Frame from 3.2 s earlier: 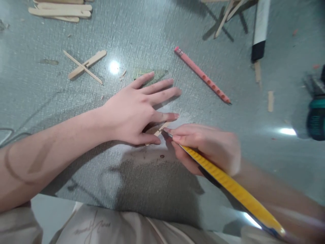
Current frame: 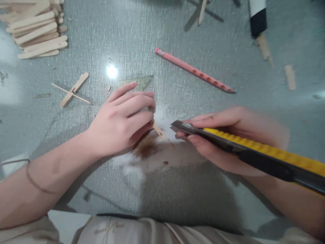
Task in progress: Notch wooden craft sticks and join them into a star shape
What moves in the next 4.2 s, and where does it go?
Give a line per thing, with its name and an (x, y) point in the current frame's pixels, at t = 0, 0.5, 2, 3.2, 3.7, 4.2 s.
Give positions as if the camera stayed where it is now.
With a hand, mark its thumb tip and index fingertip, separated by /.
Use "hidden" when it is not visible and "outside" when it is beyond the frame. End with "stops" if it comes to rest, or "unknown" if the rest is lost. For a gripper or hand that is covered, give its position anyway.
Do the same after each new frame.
yellow and black utility knife: hidden (252, 175) (241, 178) (224, 189) (229, 183) (225, 187)
left hand: (149, 123)/(152, 125) (152, 131)/(155, 132) (150, 128)/(151, 137) (151, 128)/(148, 136) stops

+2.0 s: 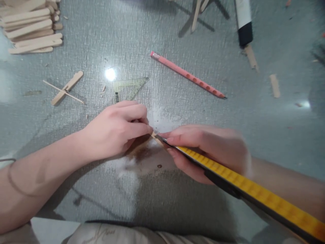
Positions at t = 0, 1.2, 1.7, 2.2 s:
yellow and black utility knife: (234, 182) (217, 193) (222, 187) (218, 191)
right hand: (172, 149)/(168, 154) (171, 155)/(177, 171) (170, 150)/(166, 159) (169, 151)/(170, 163)

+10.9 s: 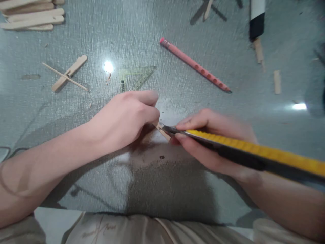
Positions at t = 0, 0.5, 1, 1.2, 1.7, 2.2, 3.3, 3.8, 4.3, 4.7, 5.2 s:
yellow and black utility knife: (244, 152) (265, 124) outside outside (317, 201) outside (204, 212) (210, 216) (207, 218) (203, 220) (192, 220)
notched wooden craft stick: (159, 128) (159, 128) (158, 132) (176, 133) (149, 134) (142, 137) (145, 143) (146, 148) stops
left hand: (146, 115)/(149, 130) (146, 115)/(150, 129) (149, 119)/(147, 123) (156, 132)/(163, 135) (148, 143)/(161, 131) (155, 134)/(148, 125) (149, 133)/(144, 134) (144, 136)/(140, 145) (143, 136)/(140, 145) (143, 136)/(141, 143) (145, 137)/(138, 142)
right hand: (177, 135)/(178, 137) (173, 123)/(181, 125) (218, 104)/(213, 114) (219, 130)/(224, 132) (217, 156)/(207, 155) (203, 170)/(196, 172) (158, 157)/(153, 157) (162, 161)/(156, 164) (161, 163)/(154, 166) (160, 161)/(153, 164) (158, 164)/(151, 164)

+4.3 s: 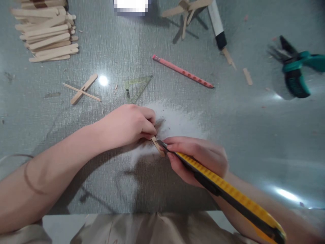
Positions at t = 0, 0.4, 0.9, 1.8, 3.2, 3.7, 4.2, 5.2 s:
yellow and black utility knife: (217, 184) (214, 187) (204, 190) (194, 198) (242, 183) (200, 152) (196, 143) (208, 161)
notched wooden craft stick: (156, 143) (156, 142) (156, 142) (155, 141) (157, 144) (182, 160) (197, 160) (168, 100)
left hand: (151, 132)/(149, 141) (151, 133)/(149, 140) (153, 133)/(147, 139) (151, 134)/(146, 139) (151, 136)/(152, 143) (169, 155)/(158, 164) (175, 150)/(164, 158) (155, 112)/(162, 98)
right hand: (171, 152)/(166, 152) (170, 151)/(165, 151) (168, 154)/(163, 153) (167, 157)/(159, 157) (189, 144)/(191, 139) (194, 131)/(181, 125) (200, 134)/(183, 123) (167, 134)/(163, 139)

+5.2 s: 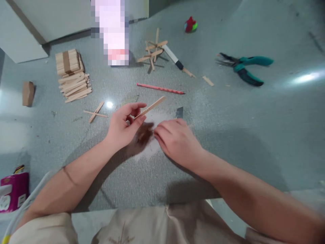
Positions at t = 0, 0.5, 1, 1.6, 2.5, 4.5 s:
yellow and black utility knife: (180, 115) (180, 115) (180, 115) (181, 135) (217, 160) (198, 134)
notched wooden craft stick: (149, 108) (160, 116) (167, 131) (150, 125) (158, 133) (156, 110)
left hand: (143, 117)/(146, 108) (159, 129)/(157, 124) (165, 143)/(164, 138) (153, 132)/(155, 109) (153, 126)/(157, 124) (151, 119)/(142, 123)
right hand: (158, 132)/(158, 137) (178, 122)/(174, 117) (167, 129)/(168, 131) (184, 134)/(173, 135) (187, 150)/(184, 139) (188, 136)/(182, 124)

